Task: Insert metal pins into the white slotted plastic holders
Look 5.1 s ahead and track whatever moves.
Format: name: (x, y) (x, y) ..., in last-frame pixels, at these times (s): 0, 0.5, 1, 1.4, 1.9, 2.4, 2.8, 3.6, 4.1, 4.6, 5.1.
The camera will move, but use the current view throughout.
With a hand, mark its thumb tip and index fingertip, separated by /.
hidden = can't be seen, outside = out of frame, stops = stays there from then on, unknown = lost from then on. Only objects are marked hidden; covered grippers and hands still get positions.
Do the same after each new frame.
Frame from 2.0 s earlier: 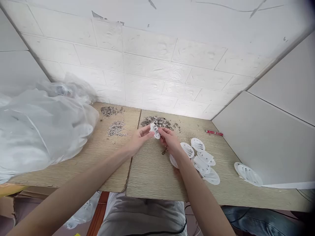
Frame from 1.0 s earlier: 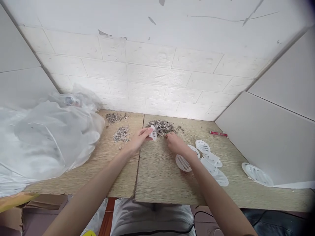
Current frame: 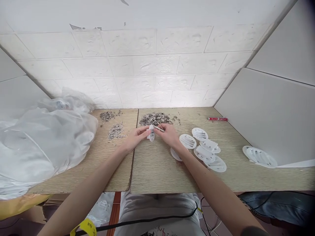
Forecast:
white slotted plastic disc: (152, 133) (152, 134) (146, 130) (146, 130) (147, 129) (147, 131) (147, 133) (147, 131) stops
left hand: (151, 131)/(156, 127) (150, 130)/(156, 129) (143, 122)/(149, 125) (143, 122)/(150, 125) (143, 122)/(149, 125) (144, 123)/(150, 127) (145, 126)/(150, 133) (143, 122)/(150, 126) stops
right hand: (154, 129)/(159, 133) (153, 130)/(161, 133) (155, 128)/(154, 133) (155, 130)/(153, 133) (155, 130)/(153, 133) (155, 130)/(154, 135) (156, 132)/(153, 135) (154, 130)/(157, 138) (154, 132)/(154, 137) (154, 130)/(162, 138) (154, 130)/(161, 138)

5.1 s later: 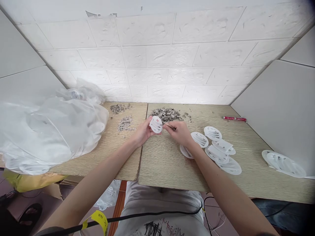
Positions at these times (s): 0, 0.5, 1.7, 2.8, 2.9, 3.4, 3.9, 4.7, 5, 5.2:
white slotted plastic disc: (156, 125) (157, 126) (159, 128) (158, 127) (158, 127) (158, 128) (159, 125) (162, 127) (160, 129) (160, 129)
left hand: (152, 116)/(159, 120) (154, 117)/(160, 123) (159, 122)/(163, 128) (155, 118)/(160, 124) (155, 118)/(160, 124) (157, 121)/(162, 128) (156, 120)/(161, 123) (161, 127)/(162, 121) (159, 124)/(162, 120) (160, 125)/(160, 122)
right hand: (164, 125)/(171, 133) (164, 127)/(164, 132) (166, 128)/(162, 130) (167, 127)/(163, 130) (167, 128)/(163, 129) (166, 129)/(163, 130) (167, 128)/(165, 131) (167, 122)/(167, 127) stops

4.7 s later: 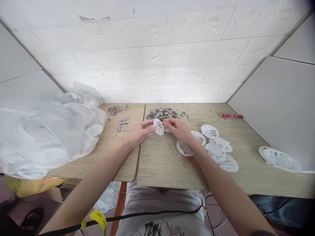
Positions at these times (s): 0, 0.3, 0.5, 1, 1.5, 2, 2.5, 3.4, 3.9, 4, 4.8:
white slotted plastic disc: (158, 127) (157, 129) (157, 130) (156, 129) (156, 131) (160, 127) (158, 128) (159, 129) (158, 130) (154, 137) (157, 145)
thin wooden stick: hidden hidden hidden hidden hidden hidden (170, 120) (170, 120) (176, 118) (170, 119) (164, 132)
left hand: (157, 127)/(159, 121) (155, 125)/(158, 120) (156, 125)/(157, 122) (156, 127)/(156, 126) (155, 127)/(156, 126) (157, 129)/(160, 118) (154, 122)/(159, 122) (157, 124)/(160, 124) (157, 126)/(159, 121) (157, 126)/(157, 123) (153, 138)/(154, 140)
right hand: (164, 122)/(164, 127) (162, 124)/(163, 125) (161, 124)/(162, 126) (160, 126)/(159, 128) (159, 127)/(158, 128) (162, 120)/(164, 123) (178, 109)/(166, 119) (165, 117)/(162, 123) (173, 112)/(168, 121) (167, 116)/(164, 124) (159, 137)/(162, 139)

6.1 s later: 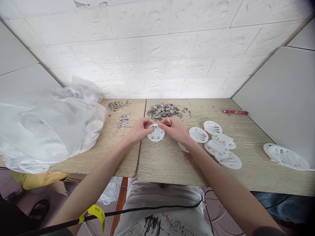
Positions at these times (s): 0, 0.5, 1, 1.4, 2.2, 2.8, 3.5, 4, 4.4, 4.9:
white slotted plastic disc: (156, 132) (158, 126) (158, 125) (159, 124) (159, 125) (159, 124) (158, 129) (156, 131) (154, 149) (155, 150)
thin wooden stick: (169, 122) (175, 118) (175, 118) (174, 118) (175, 117) (175, 118) (171, 119) (172, 120) (176, 117) (175, 118)
left hand: (156, 129)/(155, 127) (153, 119)/(157, 122) (157, 127)/(157, 124) (158, 125)/(153, 125) (157, 123)/(153, 125) (157, 124)/(152, 124) (155, 124)/(156, 122) (153, 127)/(154, 127) (153, 145)/(155, 148) (153, 145)/(156, 147)
right hand: (158, 124)/(159, 128) (161, 119)/(161, 123) (160, 119)/(161, 124) (160, 120)/(161, 125) (159, 120)/(162, 125) (161, 118)/(162, 122) (161, 120)/(161, 124) (162, 118)/(160, 123) (166, 115)/(164, 119) (164, 115)/(164, 120)

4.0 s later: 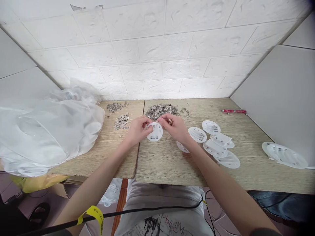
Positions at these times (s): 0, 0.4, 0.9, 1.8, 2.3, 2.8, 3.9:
white slotted plastic disc: (155, 132) (153, 150) (154, 151) (154, 151) (159, 132) (159, 124) hidden
left hand: (151, 128)/(153, 127) (152, 145)/(154, 149) (152, 145)/(155, 147) (151, 145)/(158, 143) (160, 128)/(159, 127) (156, 118)/(157, 118) (156, 119)/(156, 123)
right hand: (160, 119)/(159, 123) (164, 115)/(163, 119) (162, 116)/(162, 121) (161, 118)/(161, 123) (162, 119)/(162, 125) (162, 121)/(163, 119) unknown

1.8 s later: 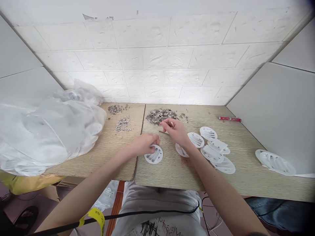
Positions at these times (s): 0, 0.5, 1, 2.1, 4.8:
white slotted plastic disc: (154, 154) (158, 136) (159, 128) hidden (251, 147)
left hand: (151, 149)/(157, 146) (160, 132)/(159, 131) (157, 122)/(157, 122) (156, 123)/(156, 127) (164, 136)/(167, 135)

